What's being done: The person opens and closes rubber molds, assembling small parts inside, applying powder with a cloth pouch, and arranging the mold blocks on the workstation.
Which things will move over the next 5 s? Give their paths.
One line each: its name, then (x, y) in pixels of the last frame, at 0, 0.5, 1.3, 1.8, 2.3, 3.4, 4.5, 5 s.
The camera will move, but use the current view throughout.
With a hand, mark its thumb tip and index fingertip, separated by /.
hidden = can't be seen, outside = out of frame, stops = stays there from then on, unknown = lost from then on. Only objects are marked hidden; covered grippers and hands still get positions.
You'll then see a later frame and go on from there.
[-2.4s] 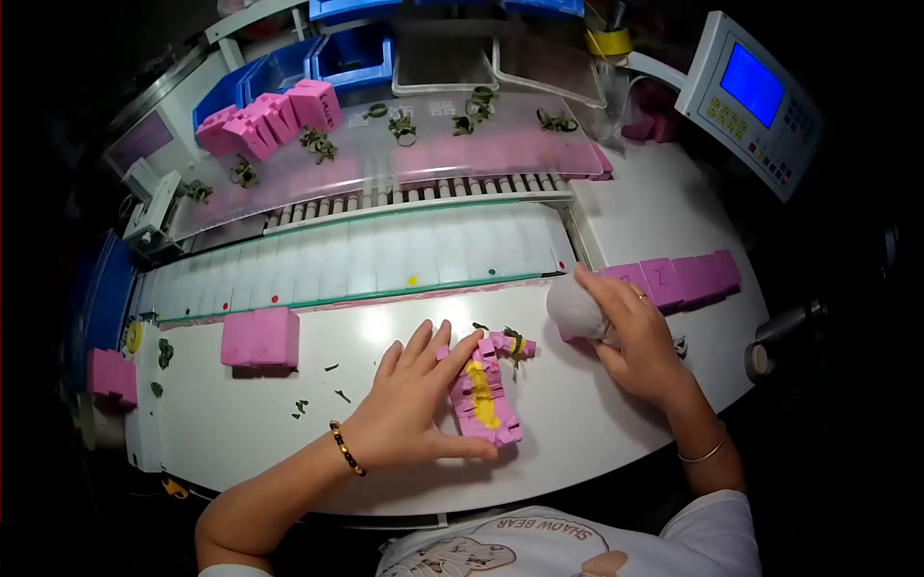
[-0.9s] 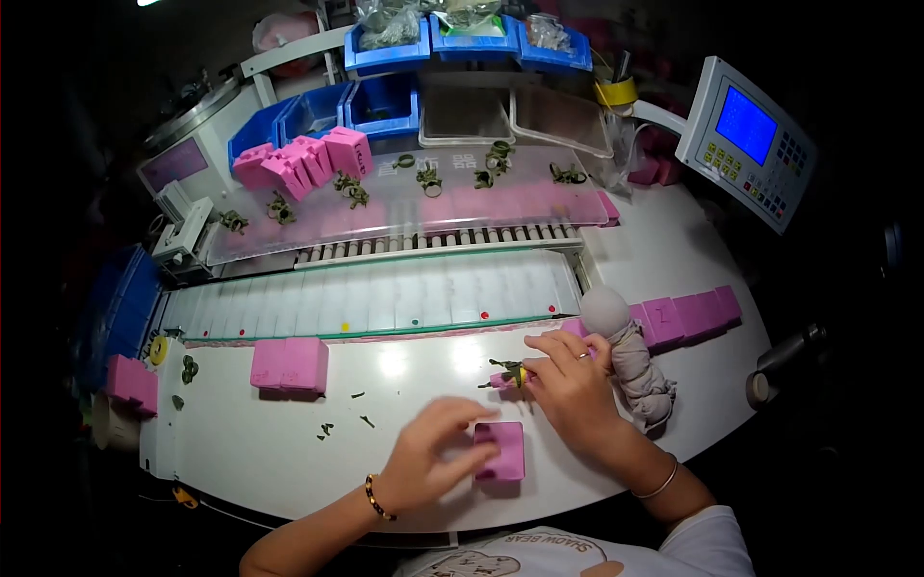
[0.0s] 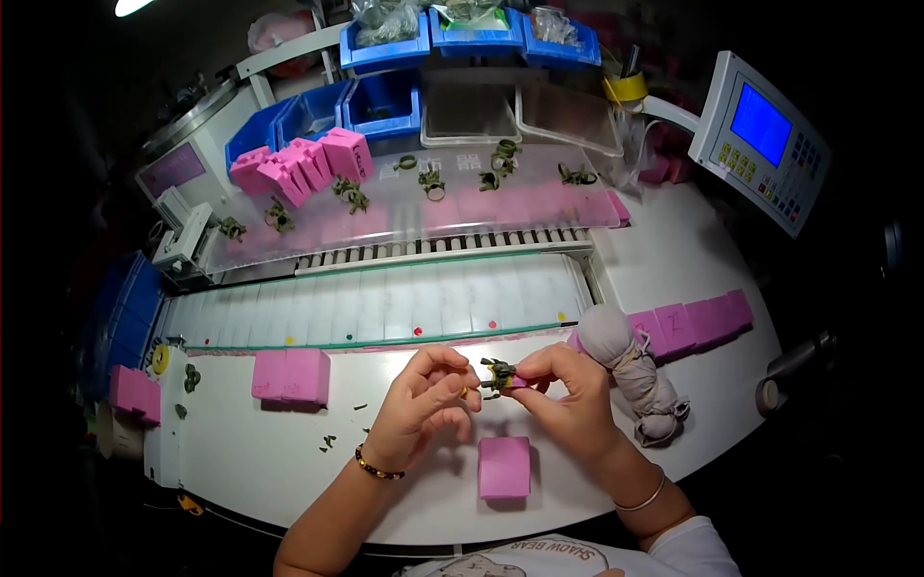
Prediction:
pink and yellow mold core half: (465, 391) (447, 409) (450, 423) (453, 432) (454, 421) (445, 412) (423, 408) hidden
pink and yellow mold core half: (515, 381) (494, 394) hidden hidden (499, 403) hidden hidden hidden
green wax ring: (500, 375) (472, 395) (478, 414) (468, 416) (470, 404) (477, 391) (473, 273) (417, 143)
left hand: (458, 377)/(462, 362) (489, 405)/(486, 376) (494, 419)/(487, 405) (490, 418)/(478, 403) (485, 401)/(475, 388) (479, 399)/(476, 375) (464, 395)/(454, 375) (471, 403)/(466, 389)
right hand: (510, 388)/(520, 379) (499, 405)/(501, 387) (501, 393)/(502, 403) (501, 398)/(510, 408) (512, 385)/(525, 397) (502, 383)/(502, 393) (486, 272)/(485, 273) (430, 145)/(434, 143)

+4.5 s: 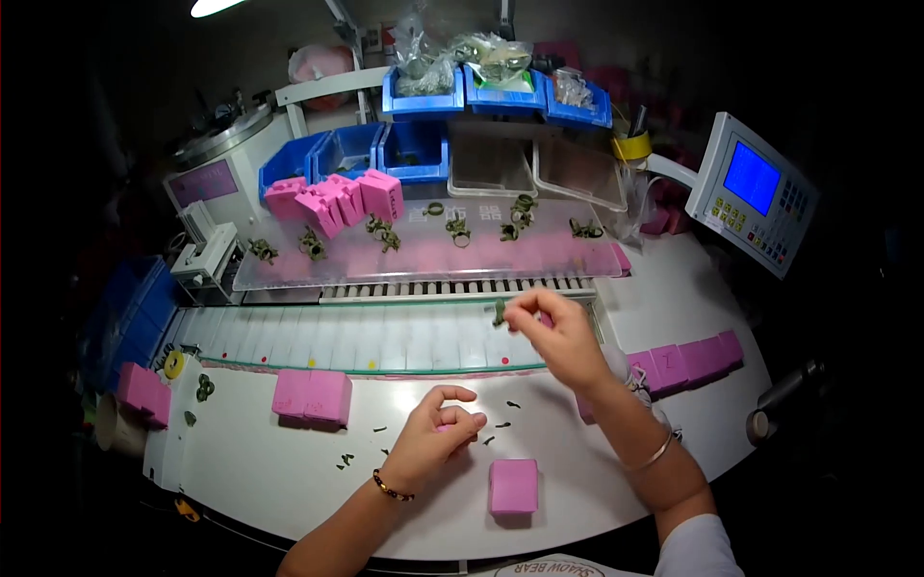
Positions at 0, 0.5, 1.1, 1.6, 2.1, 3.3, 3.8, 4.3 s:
pink and yellow mold core half: (445, 428) hidden hidden (442, 409) (489, 422) (502, 457) (503, 445) (600, 365)
pink and yellow mold core half: hidden hidden hidden (511, 237) (534, 415) (522, 451) (510, 438) (609, 354)
green wax ring: (500, 312) (451, 193) (444, 212) (448, 219) stops
left hand: (483, 418)/(472, 402) (489, 426)/(483, 414) (487, 423)/(482, 413) (455, 406)/(453, 383) (482, 434)/(489, 405) (495, 462)/(501, 437) (502, 460)/(504, 443) (519, 459)/(509, 428)
right hand: (510, 311)/(507, 313) (460, 195)/(463, 194) (455, 209)/(457, 211) (506, 245)/(497, 211) (538, 418)/(524, 398) (529, 460)/(524, 442) (494, 464)/(501, 427) (590, 389)/(589, 356)

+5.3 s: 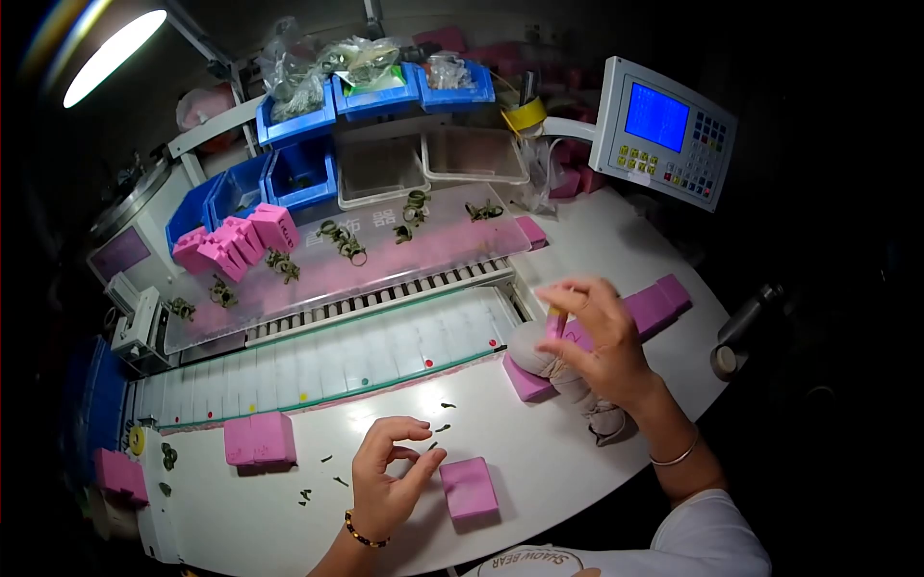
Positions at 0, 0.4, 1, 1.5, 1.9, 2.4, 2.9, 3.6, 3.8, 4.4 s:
pink rubber mold block: (469, 488) (469, 488) (469, 488) (474, 487) (458, 476) (439, 466) (450, 472) (454, 472) (453, 473) (433, 470)
pink and yellow mold core half: (553, 327) (532, 344) (521, 352) (547, 371) (496, 486) (463, 502) (488, 492) (461, 486) (464, 484) hidden
pink and yellow mold core half: (559, 309) (535, 321) (528, 326) (553, 349) (490, 461) (463, 480) (493, 467) (466, 470) (467, 473) hidden
left hand: (440, 453)/(423, 432) (429, 450)/(415, 431) (421, 472)/(407, 450) (471, 524)/(468, 484) (470, 504)/(436, 483) (433, 481)/(434, 472) (475, 498)/(430, 483) (491, 496)/(450, 487) (491, 498)/(456, 482) (449, 496)/(423, 458)
right hand: (541, 345)/(547, 296) (522, 361)/(520, 324) (517, 366)/(505, 330) (543, 393)/(555, 336) (493, 513)/(492, 444) (458, 517)/(462, 471) (480, 508)/(493, 462) (461, 504)/(473, 457) (456, 501)/(467, 454) (436, 499)/(436, 436)

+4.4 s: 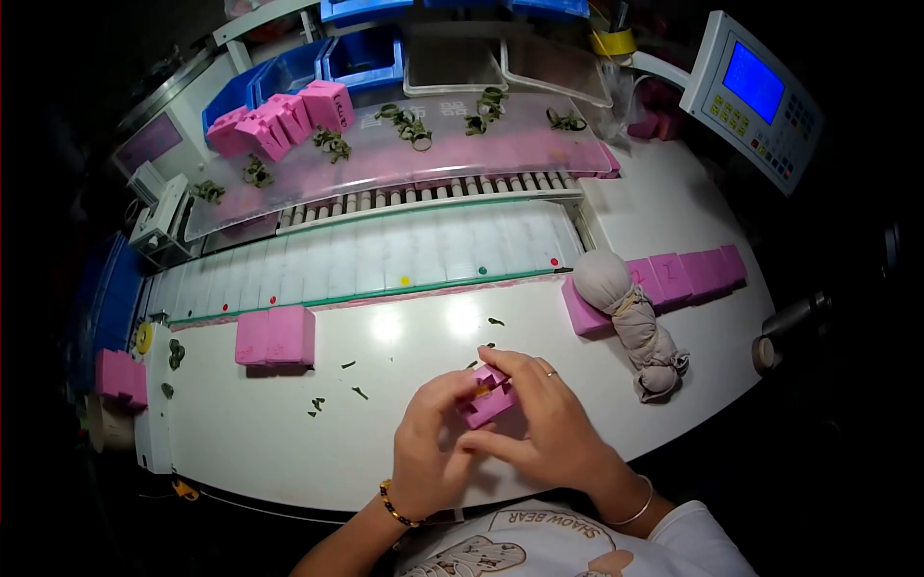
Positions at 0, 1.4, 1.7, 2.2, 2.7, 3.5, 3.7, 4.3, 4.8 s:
pink rubber mold block: (487, 397) (299, 240) (262, 245) (204, 273) stops
pink rubber mold block: (292, 335) (292, 335) (292, 335) (337, 329) (480, 423) (475, 405) (481, 406) (488, 418) (495, 409)
pink and yellow mold core half: hidden hidden hidden hidden hidden (482, 404) (486, 405) (494, 418) (507, 413)
green wax ring: hidden hidden hidden hidden hidden (471, 410) (475, 408) (481, 423) (500, 418)
left hand: (483, 429)/(465, 380) (318, 251)/(289, 241) (287, 270)/(257, 234) (357, 368)/(316, 301) (459, 459)/(463, 401) (453, 403)/(468, 369) (467, 431)/(477, 373) (492, 465)/(489, 373) (503, 452)/(512, 385)
right hand: (471, 431)/(487, 355) (506, 391)/(503, 359) (521, 394)/(518, 364) (514, 419)/(519, 372) (507, 436)/(487, 419) (503, 443)/(501, 447) (504, 449)/(504, 454) (502, 462)/(536, 380) (486, 434)/(510, 365)

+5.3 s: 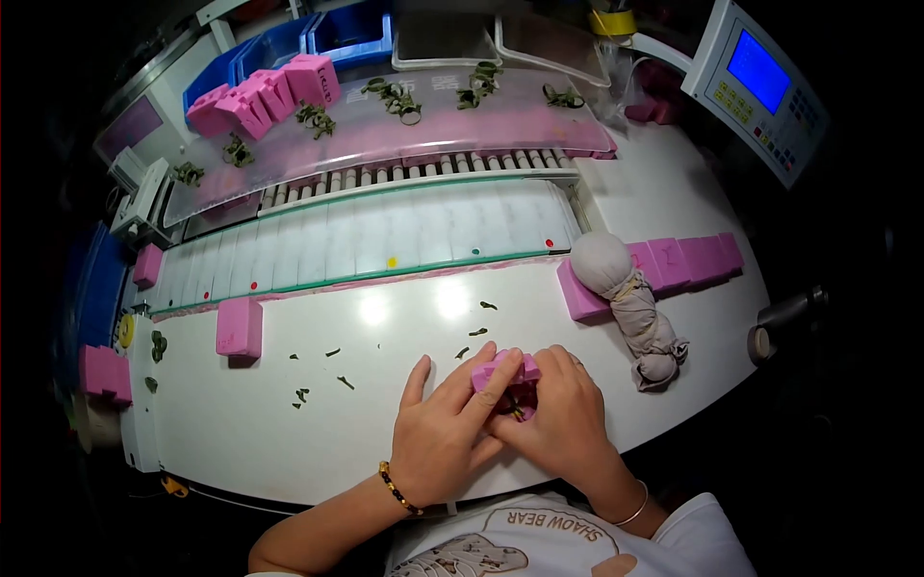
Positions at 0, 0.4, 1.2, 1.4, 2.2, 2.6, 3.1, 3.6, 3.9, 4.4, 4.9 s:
pink rubber mold block: (507, 384) (507, 371) (508, 353) (504, 355) (508, 349) (507, 354) (502, 364) (533, 388) (527, 391) (519, 391) (519, 391)
cloth powder pouch: (630, 301) (630, 301) (630, 301) (630, 301) (602, 265) (620, 277) (580, 367) (612, 280) (636, 294) stops
pink and yellow mold core half: hidden hidden hidden (513, 381) (536, 300) (536, 300) (536, 300) (536, 300) (536, 300) (474, 306) (437, 296)
pink and yellow mold core half: (517, 401) (525, 396) (517, 393) (547, 392) (560, 300) (560, 300) (560, 300) (560, 300) (547, 301) (511, 301) (501, 303)
green wax ring: (514, 407) (517, 394) (506, 393) (530, 386) (546, 295) (546, 295) (546, 295) (546, 295) (540, 297) (494, 301) (495, 296)
left hand: (504, 429)/(516, 353) (505, 413)/(510, 331) (509, 395)/(517, 314) (516, 402)/(508, 310) (514, 409)/(497, 291) (519, 414)/(505, 297) (506, 416)/(510, 309) (512, 419)/(548, 343) (511, 442)/(553, 416) (481, 330)/(472, 288) (421, 291)/(434, 283)
right hand: (495, 411)/(529, 376) (498, 399)/(535, 373) (496, 397)/(522, 395) (509, 390)/(545, 387) (587, 314)/(606, 247) (644, 307)/(644, 227) (571, 403)/(556, 384) (635, 299)/(609, 250) (557, 299)/(559, 289) (522, 306)/(522, 285) (496, 317)/(505, 306)

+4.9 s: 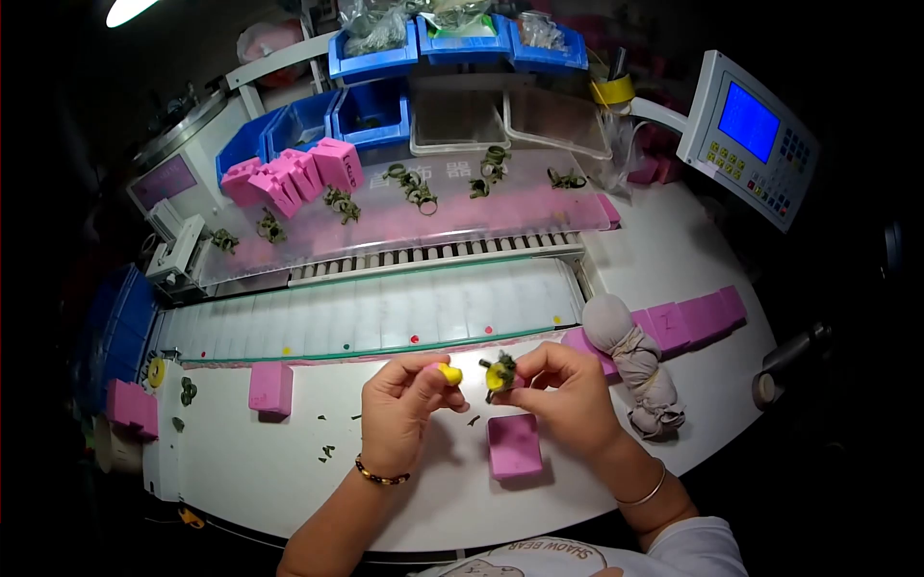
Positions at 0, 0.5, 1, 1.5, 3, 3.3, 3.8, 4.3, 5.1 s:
pink and yellow mold core half: (449, 375) (449, 409) (452, 419) (455, 431) (440, 404) (428, 400) (427, 404) (423, 404) (435, 405)
pink and yellow mold core half: (505, 379) (495, 393) (496, 399) (496, 405) (534, 413) (540, 388) hidden hidden hidden
green wax ring: (500, 374) (475, 395) (478, 417) (469, 414) (464, 397) (464, 390) (470, 384) (469, 385) (516, 211)
left hand: (436, 371)/(448, 363) (489, 406)/(482, 374) (492, 424)/(484, 395) (491, 415)/(475, 394) (472, 416)/(476, 379) (478, 406)/(462, 362) (477, 405)/(459, 362) (471, 403)/(454, 373) (477, 404)/(466, 360)
right hand: (501, 391)/(508, 382) (499, 394)/(505, 391) (484, 393)/(489, 425) (506, 371)/(505, 430) (504, 382)/(505, 413) (490, 380)/(480, 381) (489, 379)/(478, 387) (497, 365)/(484, 358) (521, 201)/(527, 200)

